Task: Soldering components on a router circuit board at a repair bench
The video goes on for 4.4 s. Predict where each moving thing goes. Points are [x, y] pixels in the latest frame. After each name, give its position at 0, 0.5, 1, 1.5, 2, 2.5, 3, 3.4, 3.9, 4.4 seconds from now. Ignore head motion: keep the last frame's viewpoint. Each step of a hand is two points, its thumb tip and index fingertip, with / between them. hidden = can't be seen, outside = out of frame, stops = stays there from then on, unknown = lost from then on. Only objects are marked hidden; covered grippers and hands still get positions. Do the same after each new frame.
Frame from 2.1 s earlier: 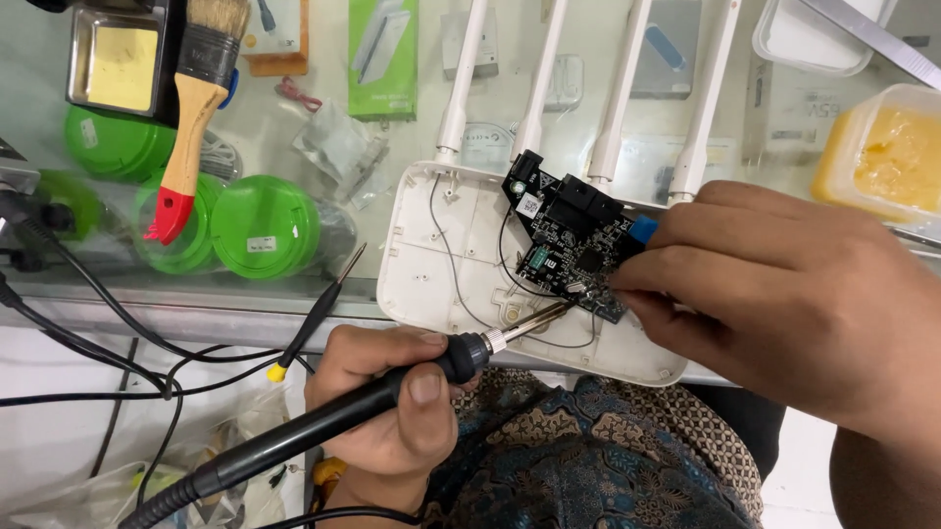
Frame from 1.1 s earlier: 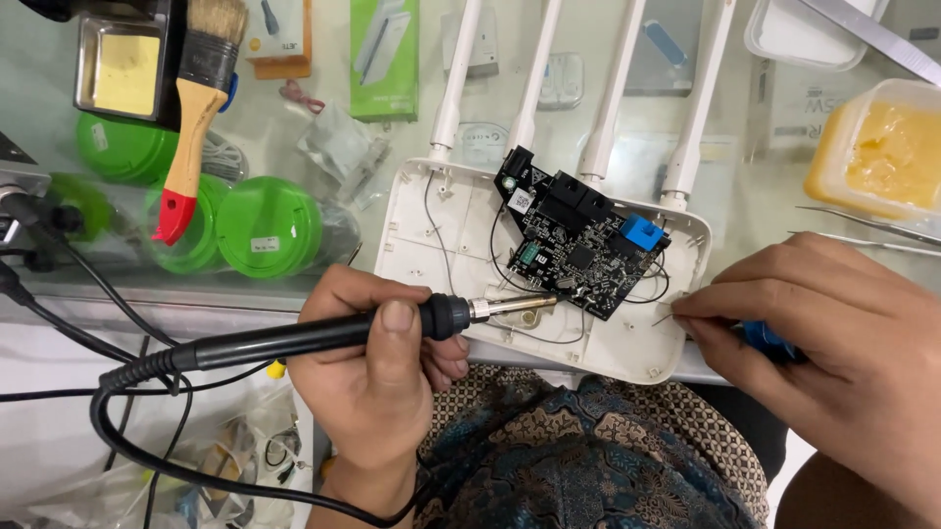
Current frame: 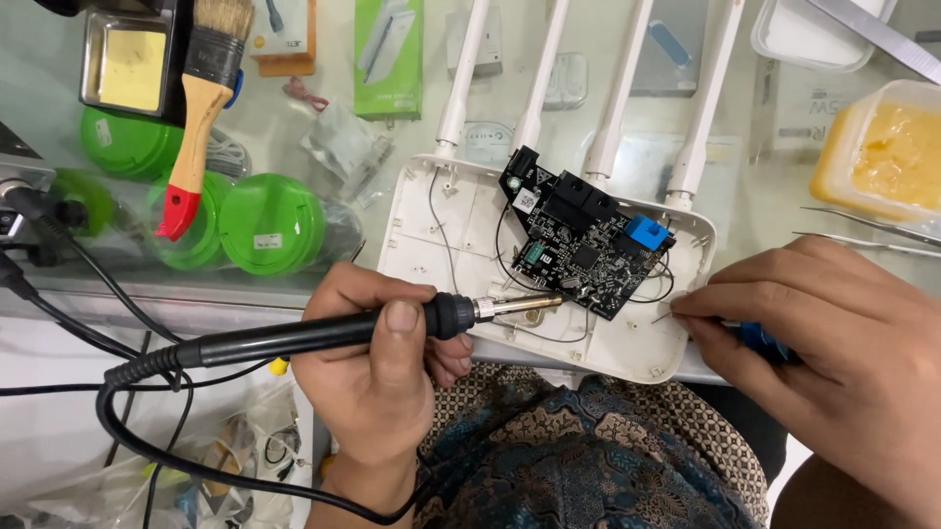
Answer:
black soldering iron: [350, 329] [347, 333] [348, 335] [351, 332] [343, 335] [348, 330] [349, 329] [342, 331] [333, 395] [351, 393]
blue spool of solder wire: [766, 339] [766, 339] [765, 340] [764, 340] [765, 338] [765, 339] [764, 339] [766, 338] [702, 326] hidden
left hand: [401, 302]/[415, 301] [396, 306]/[412, 305] [397, 308]/[413, 305] [397, 304]/[413, 302] [395, 306]/[411, 304] [397, 301]/[414, 303] [399, 298]/[414, 301] [393, 302]/[409, 303] [402, 354]/[415, 334] [418, 349]/[426, 332]
right hand: [686, 320]/[681, 303] [687, 321]/[682, 302] [686, 321]/[682, 304] [686, 321]/[682, 302] [688, 319]/[683, 302] [688, 319]/[683, 302] [689, 319]/[682, 302] [689, 318]/[684, 302] [629, 296]/[630, 286] [611, 284]/[613, 275]

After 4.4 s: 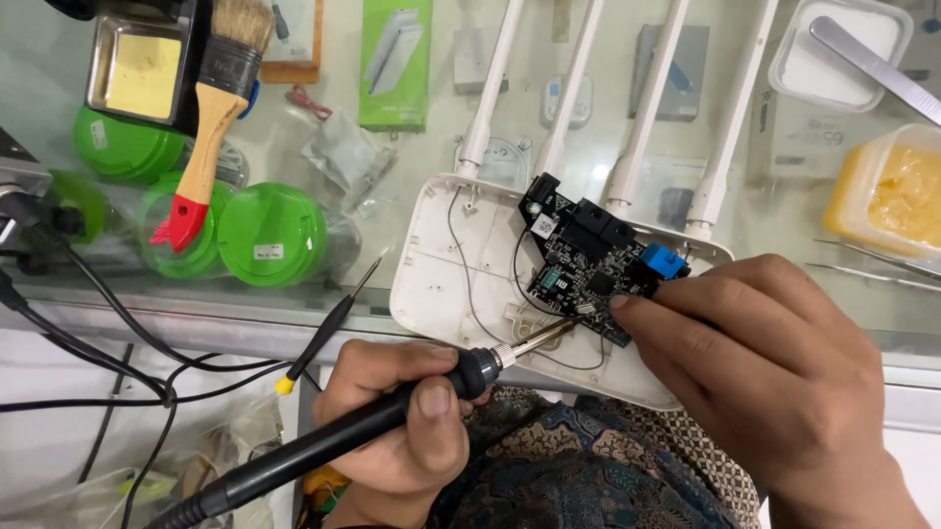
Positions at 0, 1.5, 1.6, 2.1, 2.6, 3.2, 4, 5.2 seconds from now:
black soldering iron: [363, 422] [361, 419] [362, 419] [363, 419] [362, 420] [360, 420] [363, 418] [418, 443]
left hand: [434, 379]/[437, 357] [436, 378]/[438, 356] [436, 378]/[438, 357] [437, 378]/[439, 356] [434, 380]/[440, 356] [436, 380]/[438, 356] [437, 379]/[441, 358] [486, 401]/[474, 371]

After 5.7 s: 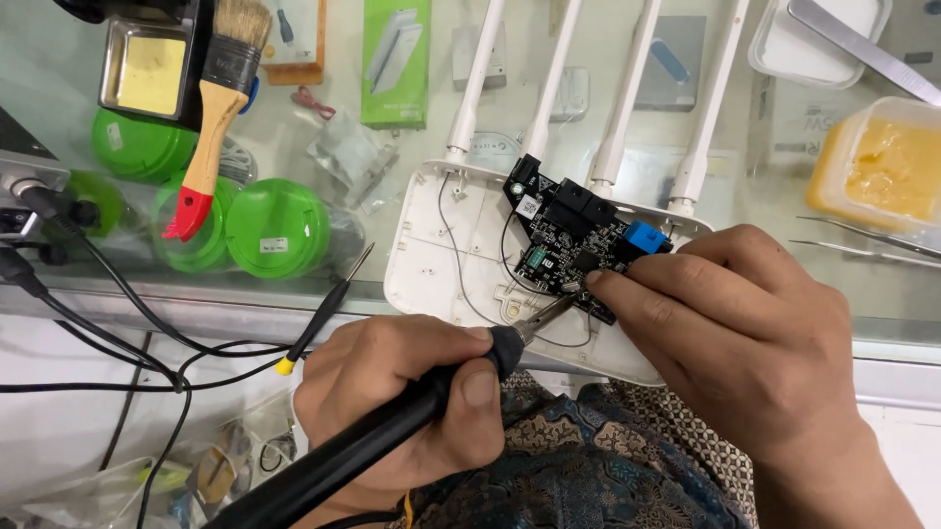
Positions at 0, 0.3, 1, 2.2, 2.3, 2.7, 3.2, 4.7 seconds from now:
right hand: [602, 284]/[602, 287] [604, 285]/[602, 288] [607, 294]/[603, 290] [631, 269]/[633, 271] [634, 268]/[635, 272] [617, 288]/[616, 280] [620, 304]/[598, 283] [639, 291]/[627, 290]

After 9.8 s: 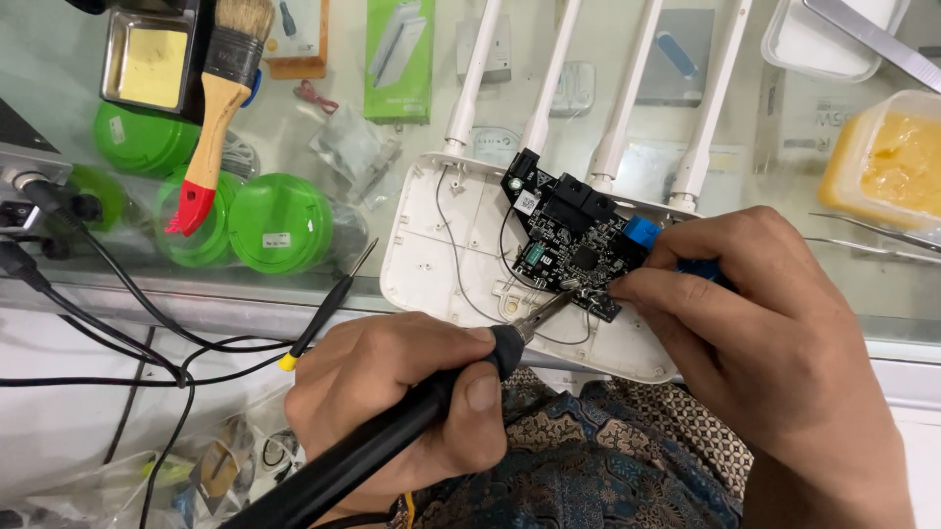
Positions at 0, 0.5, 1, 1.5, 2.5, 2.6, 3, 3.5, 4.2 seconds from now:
blue spool of solder wire: [701, 273] [697, 274] [692, 276] [707, 274] [733, 280] stops
right hand: [634, 292]/[626, 283] [637, 292]/[625, 287] [631, 292]/[620, 286] [640, 291]/[631, 287] [657, 272]/[650, 263] stops

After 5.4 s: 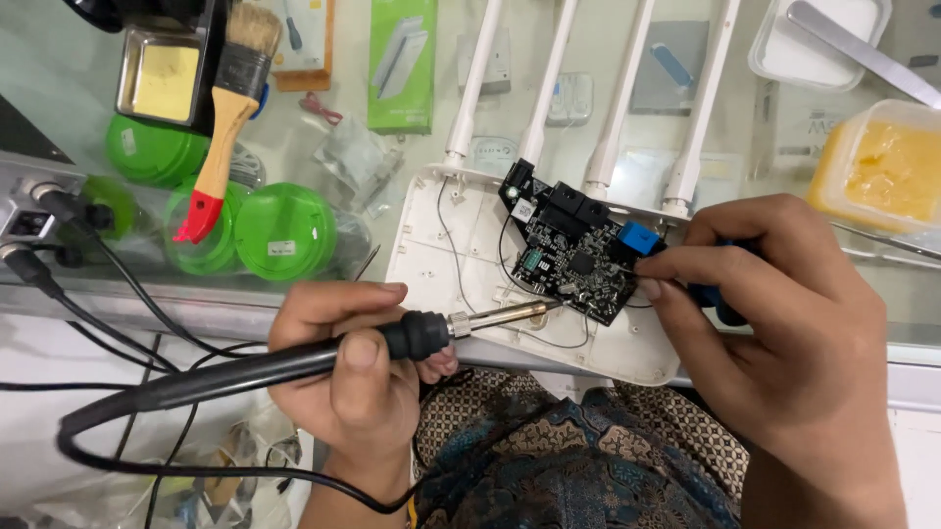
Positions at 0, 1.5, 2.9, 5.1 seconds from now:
black soldering iron: [312, 359] [352, 382] [276, 327] [355, 361]
blue spool of solder wire: [723, 288] [718, 286] outside hidden
left hand: [376, 340]/[395, 313] [426, 342]/[439, 327] [274, 317]/[311, 292] [391, 335]/[410, 331]
right hand: [660, 273]/[655, 265] [655, 283]/[651, 269] outside unknown

